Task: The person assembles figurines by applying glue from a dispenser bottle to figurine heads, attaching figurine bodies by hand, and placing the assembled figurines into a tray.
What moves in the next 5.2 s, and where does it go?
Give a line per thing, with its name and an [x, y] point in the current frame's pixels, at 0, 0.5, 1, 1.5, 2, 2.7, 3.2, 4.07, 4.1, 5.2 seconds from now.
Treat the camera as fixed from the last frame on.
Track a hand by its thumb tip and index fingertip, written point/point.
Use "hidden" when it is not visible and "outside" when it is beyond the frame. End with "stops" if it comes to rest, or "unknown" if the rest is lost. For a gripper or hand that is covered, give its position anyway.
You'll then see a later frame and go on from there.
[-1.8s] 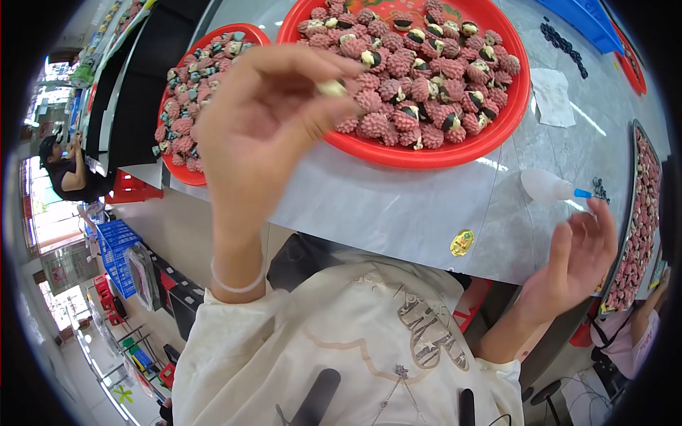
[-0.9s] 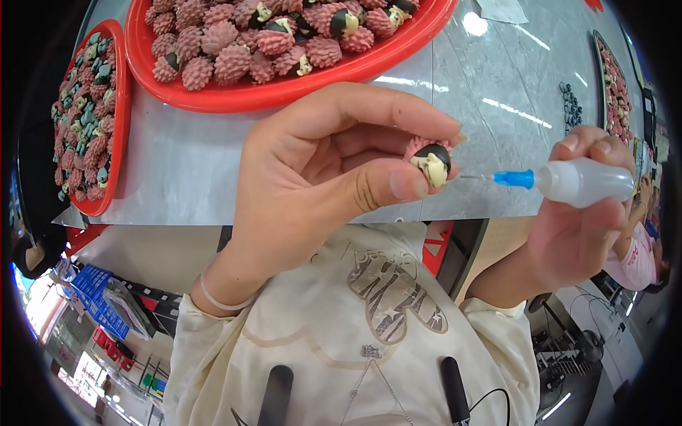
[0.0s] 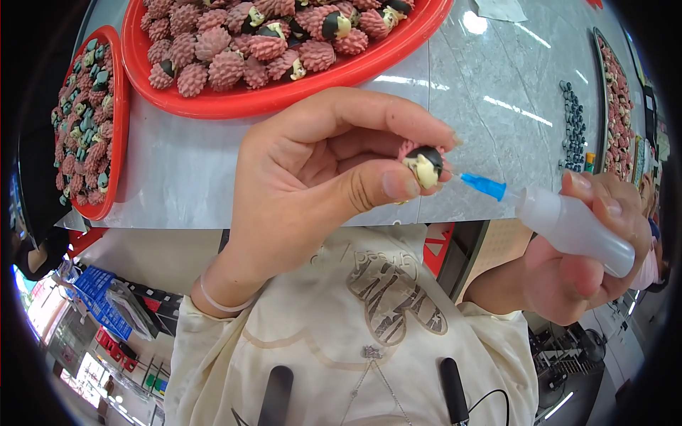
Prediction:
translucent glue bottle with blue needle tip: [570, 227] [514, 118] stops
figurine head with pink spiky hair: [422, 164] [417, 168] [426, 173] [426, 175] [432, 183] [438, 211] [434, 197] hidden hidden hidden
small blue-grey figurine body: hidden hidden hidden [591, 149] [555, 214] [466, 215] [454, 200] hidden hidden hidden
left hand: [430, 186]/[418, 120] [428, 182]/[408, 124] [442, 191]/[419, 133] [437, 193]/[421, 133] [446, 206]/[428, 135] [429, 252]/[416, 179] [424, 212]/[431, 176] [94, 118]/[89, 104] [91, 118]/[86, 106] [187, 28]/outside
right hand: [599, 282]/[616, 189] [499, 133]/[543, 105] [574, 93]/[581, 74] [595, 164]/[596, 132] [560, 235]/[565, 188] [471, 223]/[496, 216] [449, 203]/[472, 202] [462, 183]/[469, 145] [465, 181]/[470, 146] [458, 177]/[454, 160]

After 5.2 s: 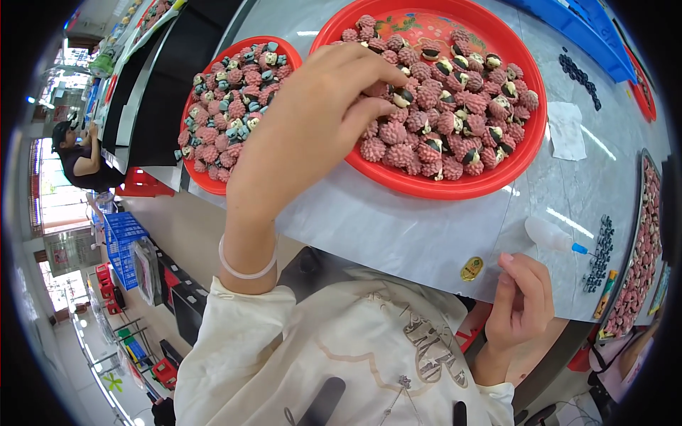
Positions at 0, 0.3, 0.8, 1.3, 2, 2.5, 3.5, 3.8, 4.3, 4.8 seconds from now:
translucent glue bottle with blue needle tip: [550, 235] [550, 235] [560, 259] [580, 292] [566, 315] [598, 292] [555, 238] stops
figurine head with pink spiky hair: [401, 98] [413, 130] [495, 272] [498, 261] [495, 260] [497, 261] [499, 269] stops
small blue-grey figurine body: hidden hidden hidden hidden hidden hidden hidden [621, 249] [554, 311] [523, 290]
left hand: [375, 104]/[393, 82] [416, 144]/[424, 118] [492, 290]/[504, 261] [498, 270]/[506, 238] [501, 269]/[506, 236] [503, 273]/[507, 241] [505, 277]/[504, 247] [507, 278]/[504, 246] [502, 280]/[506, 244] [503, 286]/[500, 245]
right hand: [507, 270]/[509, 258] [560, 284]/[573, 269] [568, 272]/[569, 235] [595, 344]/[604, 274] [563, 361]/[593, 305] [599, 334]/[616, 286] [602, 235]/[607, 222] [622, 256]/[627, 238] [541, 336]/[564, 310] [512, 304]/[540, 282]

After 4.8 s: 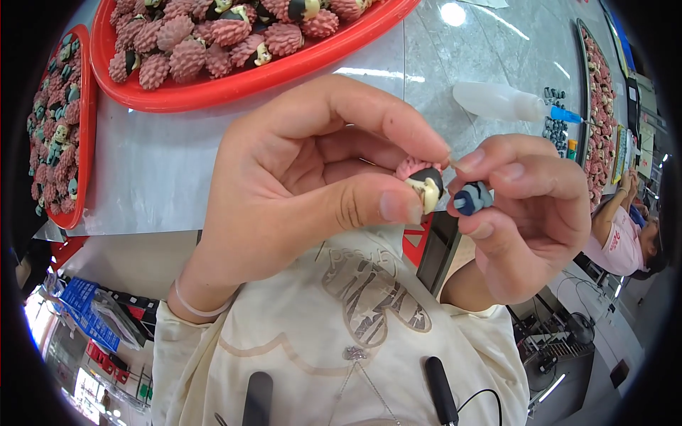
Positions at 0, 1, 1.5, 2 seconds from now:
figurine head with pink spiky hair: [421, 182] [410, 171] hidden hidden
small blue-grey figurine body: [473, 198] [435, 170] [61, 127] hidden
left hand: [433, 212]/[404, 130] [418, 212]/[433, 145] [80, 119]/[65, 91] unknown
right hand: [460, 224]/[502, 179] [424, 199]/[448, 195] [430, 219]/[467, 156] [447, 184]/[444, 161]

